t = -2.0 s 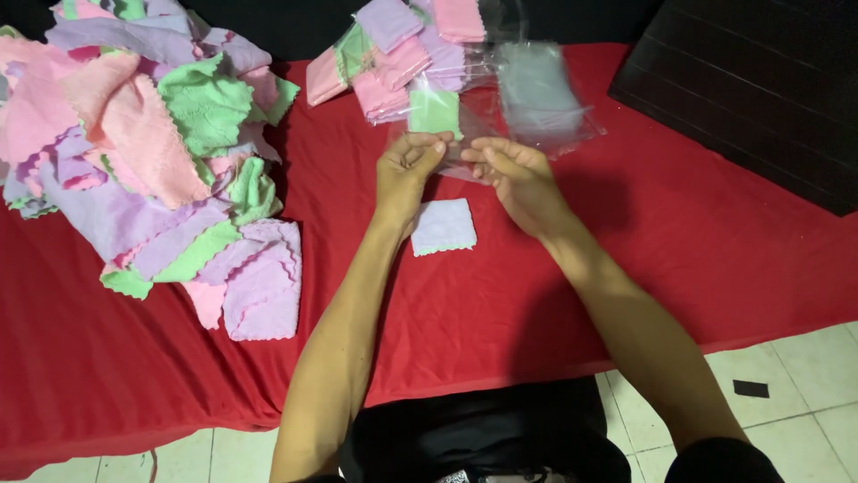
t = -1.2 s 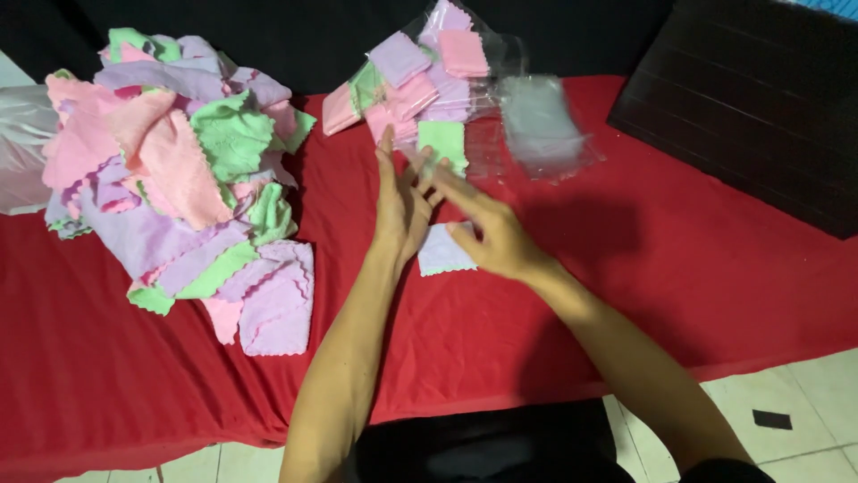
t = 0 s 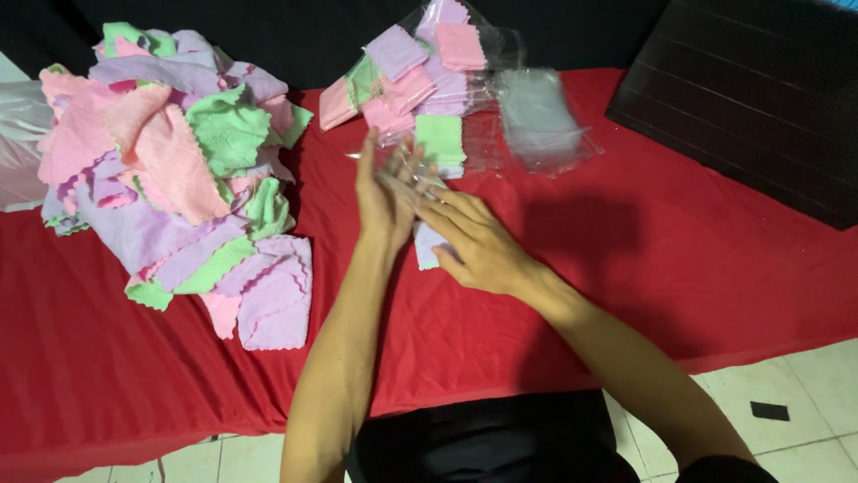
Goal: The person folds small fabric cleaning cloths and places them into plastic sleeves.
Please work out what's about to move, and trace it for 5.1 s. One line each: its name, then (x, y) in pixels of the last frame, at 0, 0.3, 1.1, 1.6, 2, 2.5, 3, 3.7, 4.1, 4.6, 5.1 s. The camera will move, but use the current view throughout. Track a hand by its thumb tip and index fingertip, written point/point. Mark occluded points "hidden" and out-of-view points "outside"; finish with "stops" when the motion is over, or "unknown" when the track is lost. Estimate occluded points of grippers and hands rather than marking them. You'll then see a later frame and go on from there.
lavender and green cleaning cloth: (434, 246) (434, 246) (444, 217) (438, 231) (460, 204) (453, 211) (465, 210) (470, 201) (468, 188) (465, 177) (474, 174)
clear plastic sleeve: (405, 178) (380, 182) (388, 179) (385, 179) (420, 164) (407, 164) (430, 154) (430, 154) (417, 153) (404, 157) (408, 158)
left hand: (368, 142)/(378, 125) (330, 139)/(345, 123) (360, 146)/(364, 109) (337, 154)/(406, 109) (424, 152)/(430, 120) (423, 165)/(435, 121) (448, 170)/(459, 133) (470, 181)/(473, 156) (460, 174)/(462, 155) (466, 181)/(460, 151) (473, 181)/(473, 175)
right hand: (434, 246)/(415, 209) (452, 238)/(461, 217) (456, 205)/(473, 187) (440, 214)/(438, 196) (472, 187)/(476, 174) (465, 192)/(468, 178) (470, 188)/(479, 171) (478, 184)/(503, 161) (480, 183)/(502, 157) (469, 179)/(470, 184) (474, 170)/(475, 182)

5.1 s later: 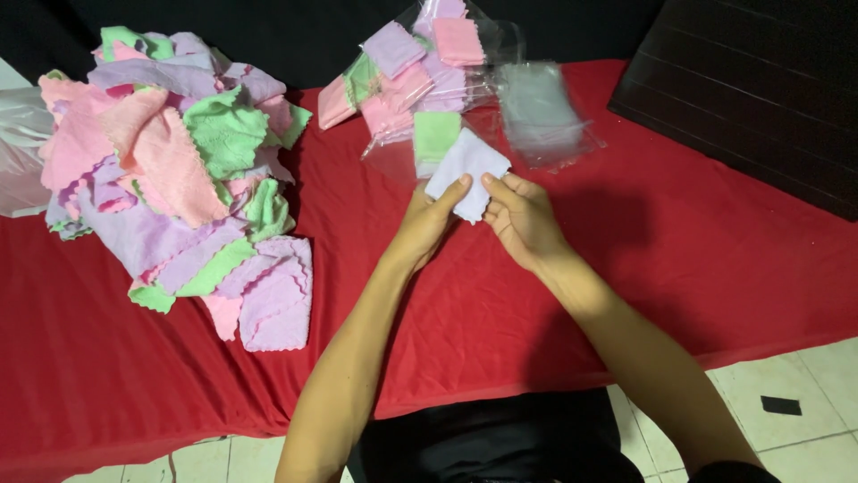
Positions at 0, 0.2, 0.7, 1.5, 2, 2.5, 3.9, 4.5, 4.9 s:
lavender and green cleaning cloth: (468, 172) (482, 167) (416, 193) (422, 207) (426, 194) (428, 198) (425, 189) (415, 200) (412, 198)
clear plastic sleeve: (409, 156) (418, 158) (384, 172) (419, 200) (415, 193) (435, 207) (437, 202) (435, 214) (432, 209)
left hand: (474, 177)/(475, 171) (441, 157)/(438, 144) (351, 161)/(420, 132) (371, 169)/(416, 146) (363, 164)/(419, 134) (384, 163)/(435, 146) (396, 166)/(432, 136) (404, 160)/(418, 177) (403, 168)/(413, 177)
right hand: (474, 166)/(476, 178) (481, 170)/(479, 160) (426, 227)/(412, 193) (428, 265)/(415, 195) (436, 250)/(409, 200) (447, 244)/(414, 197) (437, 234)/(414, 194) (439, 243)/(400, 215) (452, 238)/(413, 207)

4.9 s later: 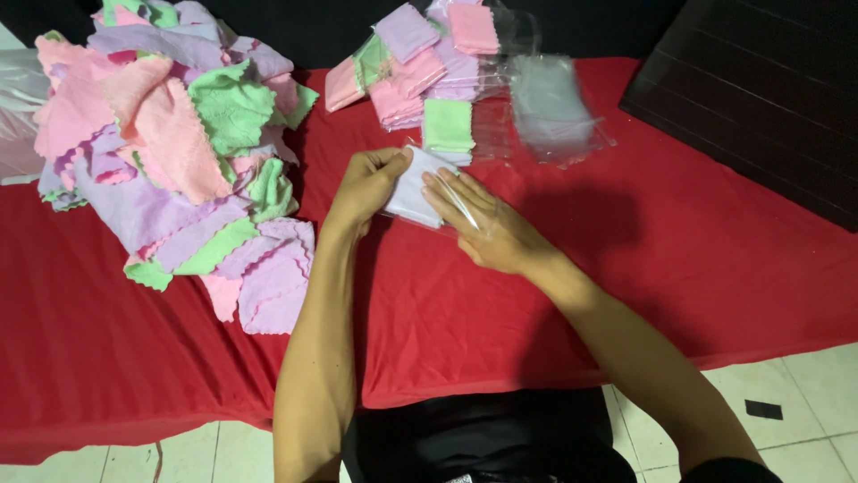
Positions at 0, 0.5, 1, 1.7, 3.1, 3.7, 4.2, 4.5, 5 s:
lavender and green cleaning cloth: (420, 186) (420, 194) (410, 133) (472, 194) (438, 108) stops
clear plastic sleeve: (440, 199) (440, 198) (425, 140) (472, 173) (461, 109) stops
lavender and green cleaning cloth: (232, 109) (232, 109) (232, 109) (232, 109) (232, 109) (232, 109) (217, 85) (233, 6) (435, 190)
left hand: (411, 155)/(421, 165) (425, 158)/(425, 174) (391, 128)/(390, 123) (456, 164)/(459, 159) (416, 174)/(419, 173) (404, 166)/(406, 161) (219, 82)/(227, 95) outside (406, 82)/(417, 74)
right hand: (458, 229)/(421, 196) (470, 222)/(435, 192) (457, 217)/(463, 166) (491, 162)/(480, 163) (440, 134)/(436, 90) (448, 186)/(437, 168) (435, 208)/(427, 192) (429, 208)/(419, 193) (455, 205)/(444, 146)

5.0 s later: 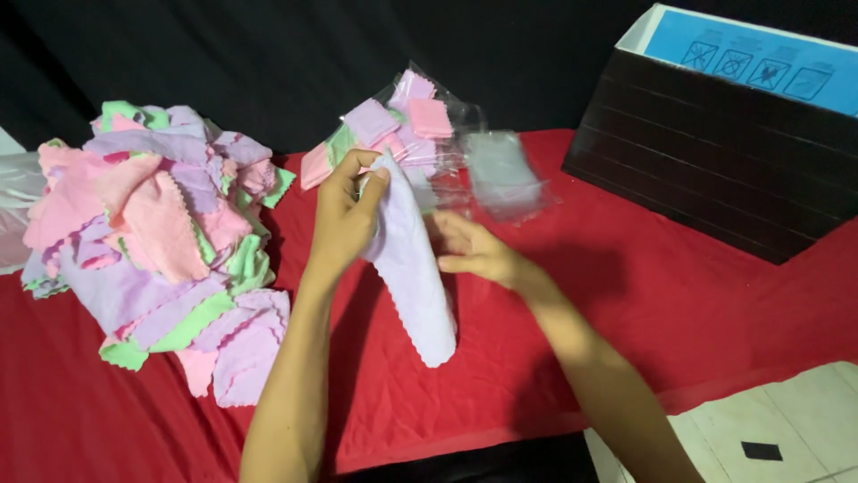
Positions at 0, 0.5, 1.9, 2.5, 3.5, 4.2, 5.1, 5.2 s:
lavender and green cleaning cloth: (409, 258) (392, 247) (415, 288) (411, 311) (417, 300) (420, 296) (441, 289) (443, 290)
left hand: (378, 170)/(387, 164) (370, 194)/(382, 198) (373, 264)/(367, 249) (380, 288)/(361, 266) (344, 273)/(343, 256) (346, 264)/(346, 249) (417, 251)/(415, 248) (420, 249)/(419, 247)
right hand: (430, 269)/(416, 218) (417, 244)/(397, 207) (454, 229)/(449, 206) (457, 279)/(458, 257) (438, 289)/(414, 265) (333, 387)/(315, 364) (443, 317)/(433, 305) (444, 320)/(435, 308)

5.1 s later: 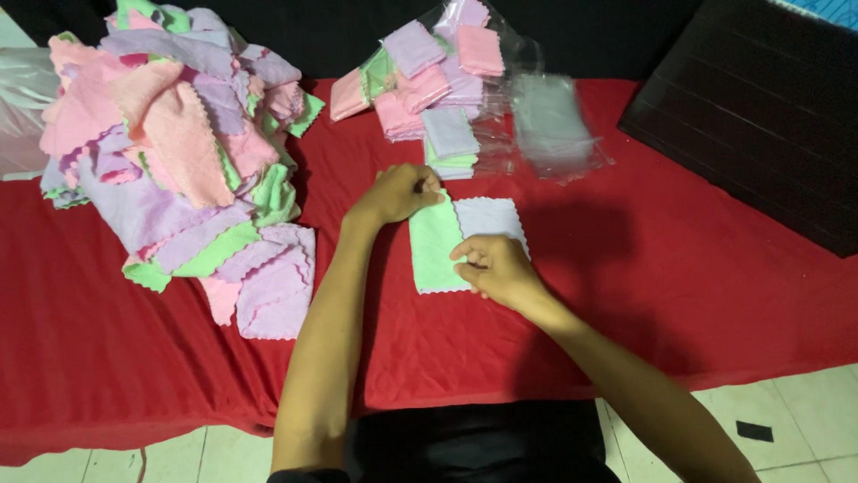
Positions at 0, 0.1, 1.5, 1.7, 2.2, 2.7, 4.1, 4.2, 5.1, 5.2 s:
lavender and green cleaning cloth: (464, 241) (466, 243) (475, 246) (476, 247) (470, 249) (460, 249) (443, 240) (443, 240) (450, 249) (450, 248)
left hand: (443, 199)/(441, 195) (446, 197)/(445, 195) (452, 219)/(452, 222) (453, 227)/(452, 218) (468, 241)/(451, 206) (449, 182)/(444, 194) (412, 212)/(415, 188) (413, 213)/(416, 189) (467, 218)/(463, 208) (461, 209)/(458, 199)
right hand: (463, 271)/(454, 258) (464, 274)/(456, 260) (432, 313)/(411, 268) (431, 341)/(412, 288) (508, 251)/(540, 241) (477, 242)/(480, 223) (437, 287)/(439, 291) (437, 289)/(438, 292) (437, 344)/(413, 295) (441, 344)/(413, 298)

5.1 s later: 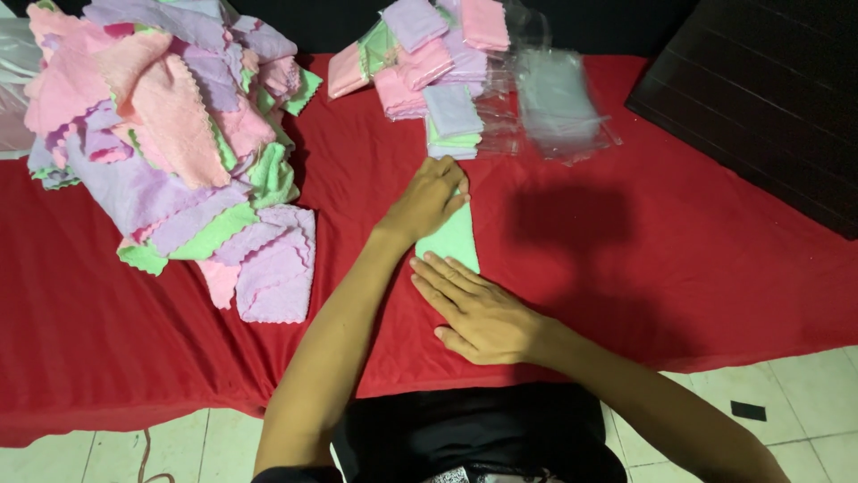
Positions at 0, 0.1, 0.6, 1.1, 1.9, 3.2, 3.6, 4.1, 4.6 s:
lavender and green cleaning cloth: (449, 233) (449, 232) (446, 229) (450, 215) (451, 212) (452, 230) stops
left hand: (466, 201)/(462, 191) (461, 192)/(458, 181) (451, 202)/(438, 164) (432, 194)/(420, 179) (437, 208)/(425, 177) (432, 235)/(442, 231) (448, 222)/(445, 190) (444, 200)/(439, 202) (435, 243)/(442, 208)
right hand: (436, 331)/(411, 281) (439, 331)/(411, 284) (457, 194)/(470, 183) (461, 187)/(461, 171) (468, 190)/(465, 179) (490, 225)/(469, 224) (447, 256)/(448, 207) (487, 233)/(468, 198) (461, 243)/(442, 202)

